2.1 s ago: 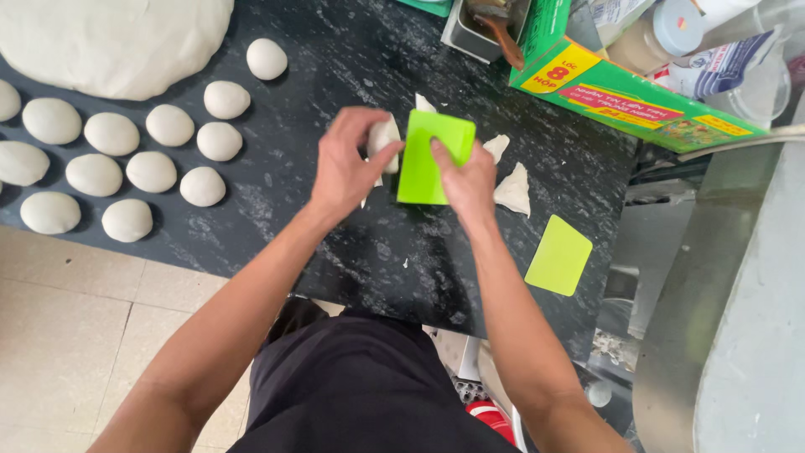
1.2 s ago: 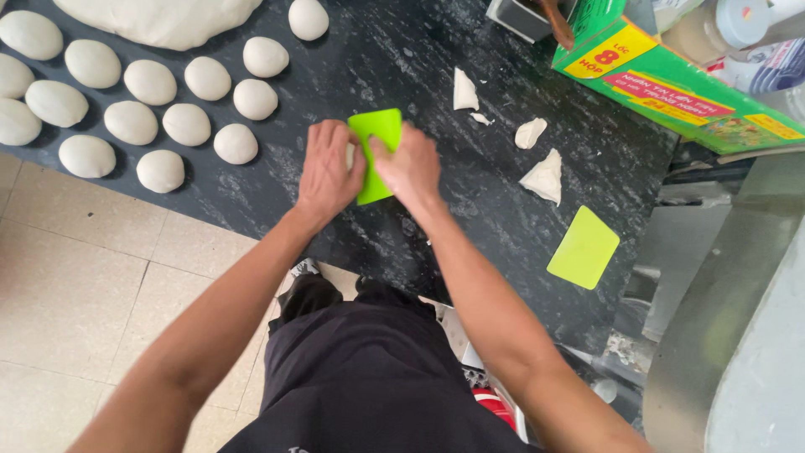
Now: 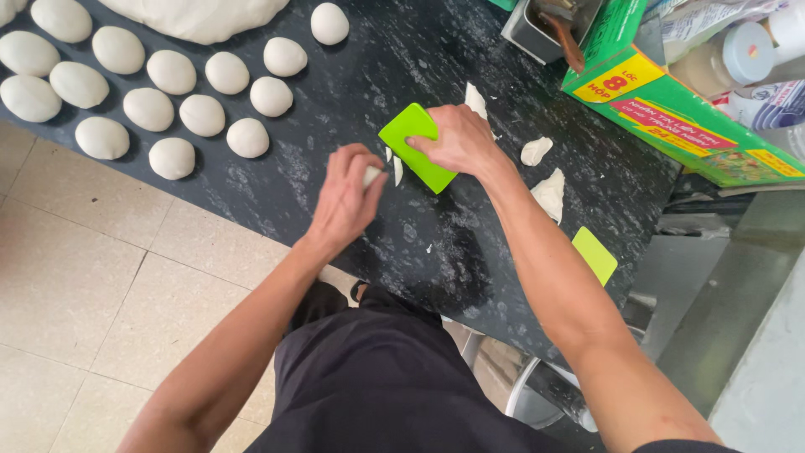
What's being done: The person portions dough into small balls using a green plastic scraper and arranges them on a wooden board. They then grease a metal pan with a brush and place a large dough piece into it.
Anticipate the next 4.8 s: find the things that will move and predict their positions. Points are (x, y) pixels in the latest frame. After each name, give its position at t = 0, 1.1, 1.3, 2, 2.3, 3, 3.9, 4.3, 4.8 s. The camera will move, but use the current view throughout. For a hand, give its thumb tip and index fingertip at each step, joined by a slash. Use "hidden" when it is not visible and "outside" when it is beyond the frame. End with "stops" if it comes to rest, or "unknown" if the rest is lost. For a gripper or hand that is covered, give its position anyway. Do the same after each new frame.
bright green plastic scraper: (419, 147) (439, 100) (465, 113) (531, 119) (512, 94) (408, 113) (500, 167) (545, 166) (571, 188)
small dough ball: (370, 177) (309, 141) (356, 37) (346, 26) stops
small dough ball: (536, 151) (536, 151) (536, 151) (514, 92) (469, 66) (393, 103) (484, 159) (449, 146) (521, 154)
left hand: (383, 181)/(376, 164) (324, 131)/(305, 92) (365, 39)/outside (515, 101)/(525, 80) (469, 69)/(478, 33) (403, 100)/(410, 79) (493, 164)/(504, 135) (462, 142)/(476, 110) (529, 169)/(541, 139)
right hand: (411, 142)/(421, 132) (436, 81)/(441, 80) (465, 93)/(470, 91) (545, 109)/(547, 108) (522, 77)/(526, 76) (419, 97)/(421, 97) (509, 153)/(511, 154) (555, 152)/(555, 151) (584, 174)/(585, 173)

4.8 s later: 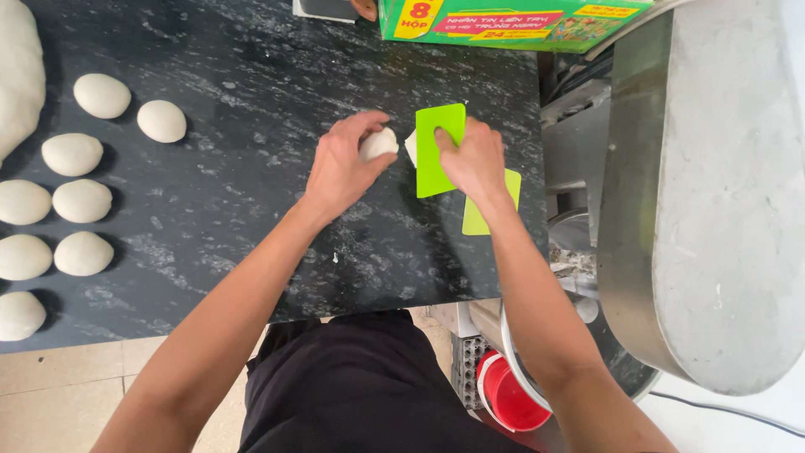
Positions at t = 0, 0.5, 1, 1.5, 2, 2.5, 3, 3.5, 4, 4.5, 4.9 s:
bright green plastic scraper: (440, 150) (379, 160) (380, 155) (374, 151) (368, 137) (351, 122) (340, 107) (336, 97) (339, 104) (335, 109) (356, 129)
small dough ball: (379, 145) (360, 153) (285, 173) (260, 111) (269, 114) (273, 131) (217, 116) outside outside outside (295, 145)
left hand: (387, 159)/(381, 125) (366, 156)/(366, 131) (277, 145)/(278, 134) (296, 107)/(285, 107) (300, 109)/(287, 112) (295, 124)/(283, 122) (237, 133)/(212, 87) outside outside outside (308, 172)/(302, 119)
right hand: (441, 132)/(445, 128) (381, 142)/(386, 140) (380, 137)/(381, 133) (375, 134)/(377, 131) (367, 122)/(371, 119) (347, 104)/(349, 98) (340, 89)/(341, 88) (335, 75)/(338, 76) (339, 83)/(343, 86) (329, 100)/(333, 89) (355, 118)/(362, 112)

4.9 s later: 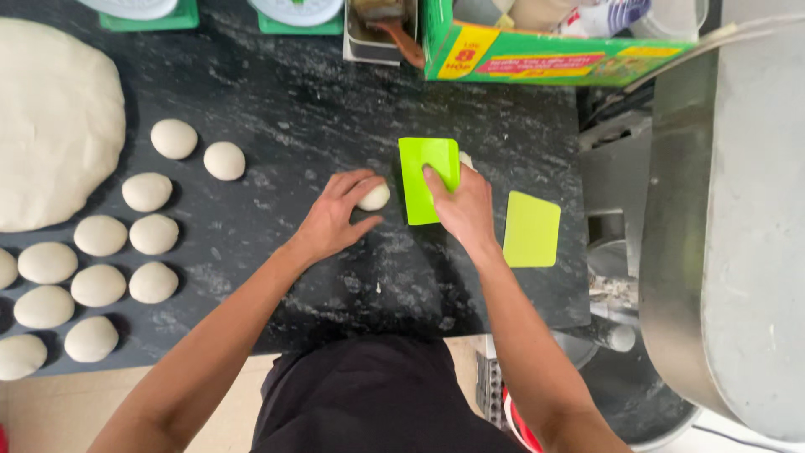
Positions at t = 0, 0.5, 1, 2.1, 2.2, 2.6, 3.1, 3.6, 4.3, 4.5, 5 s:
bright green plastic scraper: (429, 180) (414, 202) (359, 236) (402, 198) (389, 203) (392, 212) (511, 245) (462, 165) (295, 215) (184, 255) outside
small dough ball: (372, 195) (380, 205) (334, 241) (312, 215) (277, 218) (213, 213) stops
small dough ball: (465, 161) (465, 161) (465, 161) (465, 161) (465, 161) (465, 161) (483, 206) (403, 156) (186, 288) (25, 359) outside
left hand: (384, 220)/(383, 172) (391, 207)/(389, 190) (346, 230)/(336, 213) (339, 215)/(322, 205) (296, 224)/(268, 191) (151, 185)/(129, 164) (487, 220)/(493, 191) (411, 161)/(405, 133) (181, 282)/(177, 256) outside/(10, 317) outside
right hand: (430, 171)/(434, 163) (414, 194)/(419, 188) (365, 225)/(372, 216) (397, 191)/(400, 184) (382, 197)/(384, 189) (386, 208)/(392, 199) (522, 239)/(522, 232) (467, 157)/(465, 151) (294, 206)/(295, 199) (171, 245)/(180, 229) outside

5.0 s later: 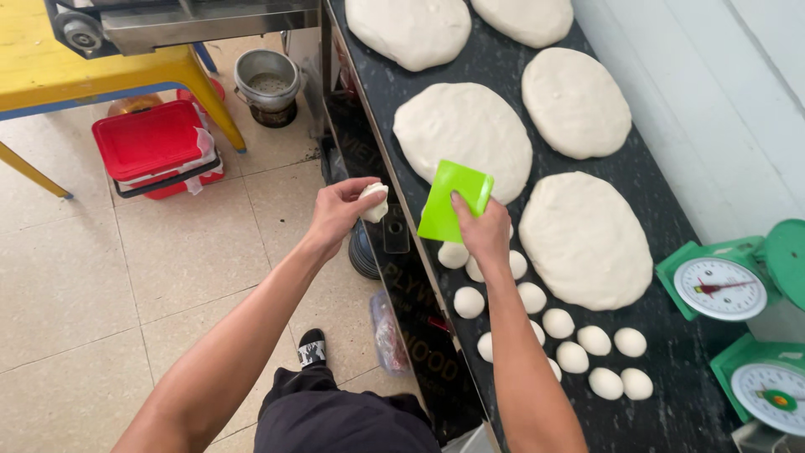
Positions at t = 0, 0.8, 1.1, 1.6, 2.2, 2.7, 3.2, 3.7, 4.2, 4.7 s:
bright green plastic scraper: (454, 203) (397, 123) (390, 76) (351, 9) outside outside outside (535, 42) (520, 55) (559, 156)
small dough ball: (374, 201) (378, 113) (369, 93) (319, 6) outside outside outside (501, 25) (504, 43) (545, 104)
left hand: (381, 194)/(378, 180) (380, 112)/(387, 100) (376, 84)/(375, 73) outside outside outside outside (511, 14)/(521, 10) (509, 42)/(517, 36) (556, 101)/(559, 102)
right hand: (454, 195)/(461, 195) (397, 109)/(404, 111) (385, 53)/(392, 49) outside outside outside outside (538, 14)/(544, 26) (528, 28)/(535, 37) (572, 130)/(576, 141)

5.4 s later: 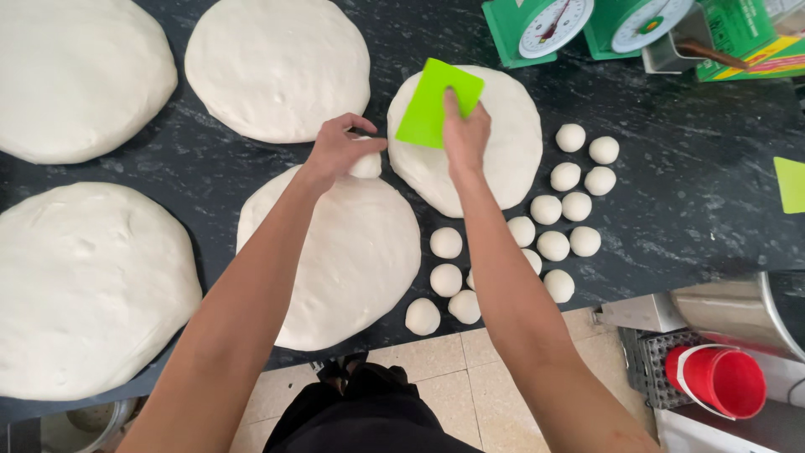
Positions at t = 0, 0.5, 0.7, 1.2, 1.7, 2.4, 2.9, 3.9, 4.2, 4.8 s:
bright green plastic scraper: (439, 104) (491, 155) stops
small dough ball: (365, 160) (514, 218) (615, 250) (670, 223) (661, 216) (668, 242) (678, 217) (679, 225) (671, 229) (470, 248)
left hand: (384, 142)/(373, 135) (488, 160)/(492, 153) (574, 218)/(564, 193) (598, 237)/(600, 230) (589, 233)/(588, 227) (592, 228)/(590, 223) (597, 222)/(595, 216) (608, 215)/(602, 208) (593, 217)/(588, 210) (466, 227)/(429, 203)
right hand: (447, 95)/(445, 95) (506, 204)/(507, 186) (625, 236)/(611, 225) (625, 208)/(638, 209) (614, 203)/(625, 206) (635, 227)/(645, 225) (643, 198)/(651, 201) (640, 237)/(657, 200) (641, 239)/(649, 213) (454, 238)/(441, 190)

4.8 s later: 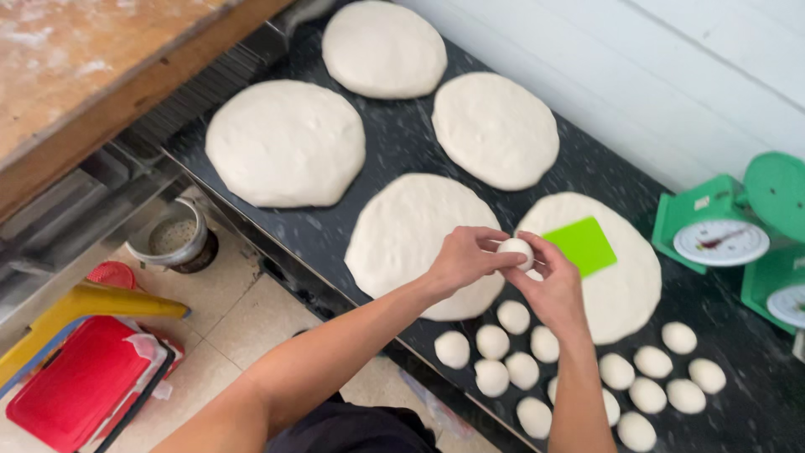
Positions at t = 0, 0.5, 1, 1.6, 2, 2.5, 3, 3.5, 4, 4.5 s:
small dough ball: (514, 254) (360, 151) (317, 96) (307, 24) outside outside stops
small dough ball: (556, 439) (556, 439) (556, 439) (556, 439) (556, 439) (556, 439) (556, 439) outside (476, 257) outside
large floured wooden tray: (88, 63) (88, 63) (36, 82) (58, 63) (69, 52) (63, 64) stops
left hand: (519, 260)/(504, 241) (346, 136)/(344, 132) (242, 45)/(231, 19) (235, 24)/(233, 7) outside outside (449, 231)/(459, 242) (483, 325)/(491, 333) (468, 238)/(481, 233) outside
right hand: (503, 268)/(520, 233) (338, 153)/(351, 124) (284, 92)/(303, 69) (271, 11)/outside outside outside (534, 333)/(551, 337) outside (450, 256)/(487, 225) outside

